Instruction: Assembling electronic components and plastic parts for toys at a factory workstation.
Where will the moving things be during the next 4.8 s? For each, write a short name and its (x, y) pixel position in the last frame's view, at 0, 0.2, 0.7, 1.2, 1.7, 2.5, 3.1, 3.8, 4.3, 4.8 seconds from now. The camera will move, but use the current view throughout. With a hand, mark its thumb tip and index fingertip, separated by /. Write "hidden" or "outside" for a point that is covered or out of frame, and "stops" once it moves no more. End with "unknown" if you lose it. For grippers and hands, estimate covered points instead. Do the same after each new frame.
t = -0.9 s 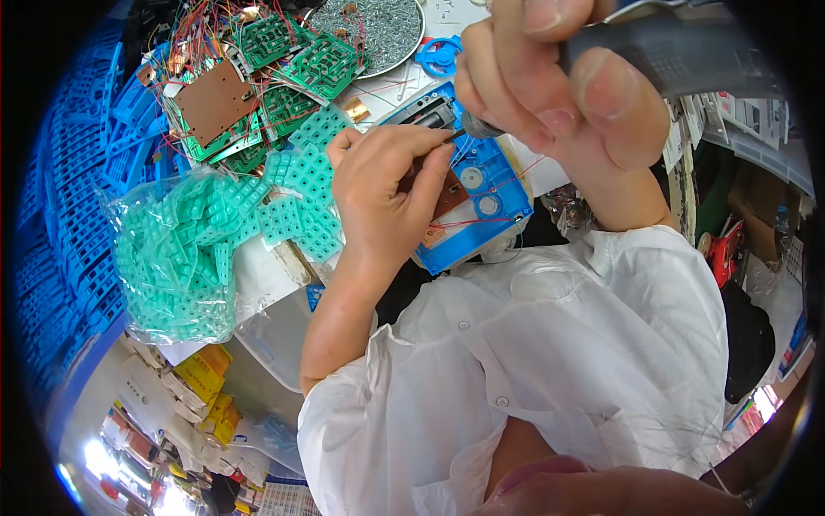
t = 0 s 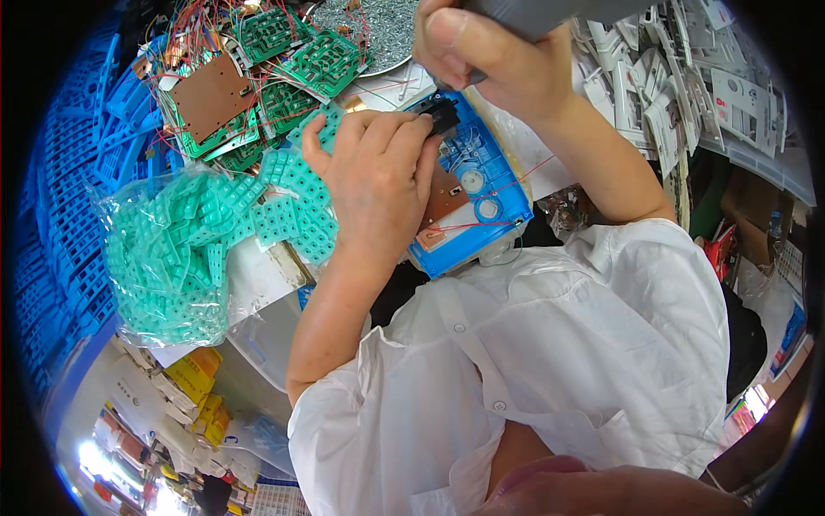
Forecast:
gray electric screwdriver: (528, 18) (517, 20) (585, 28) (701, 70) hidden hidden (741, 54) stops
blue toy housing with circuit board: (459, 183) (456, 184) (437, 182) (455, 182) (379, 217) (321, 309) hidden hidden hidden hidden
blue plastic steering wheel: hidden hidden hidden hidden hidden hidden hidden outside (461, 172) (466, 176)
left hand: (431, 139)/(428, 125) (434, 138)/(430, 124) (327, 171)/(326, 153) (421, 144)/(405, 104) (324, 189)/(269, 172) (316, 329)/(306, 337) (320, 306)/(321, 314) (449, 194)/(439, 187) (455, 215)/(460, 191) (457, 221)/(460, 194)
right hand: (419, 36)/(411, 12) (400, 61)/(403, 33) unknown

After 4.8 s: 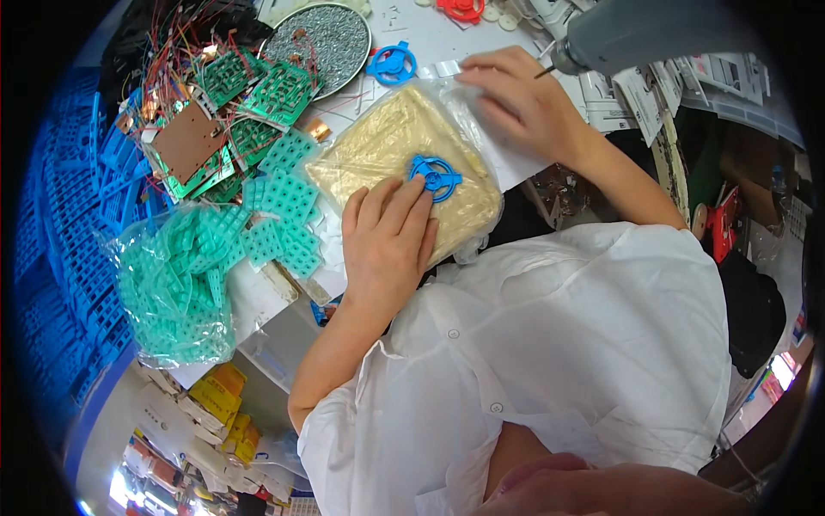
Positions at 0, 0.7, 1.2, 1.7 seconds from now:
white printed faceplate: hidden hidden outside (613, 92)
blue plastic panel: (92, 136) (92, 136) (92, 136) (108, 119)
left hand: (430, 224)/(427, 197) (426, 226)/(425, 197) (365, 216)/(355, 178) (114, 155)/(106, 163)
right hand: (482, 109)/(465, 87) (508, 7)/outside outside (648, 2)/outside

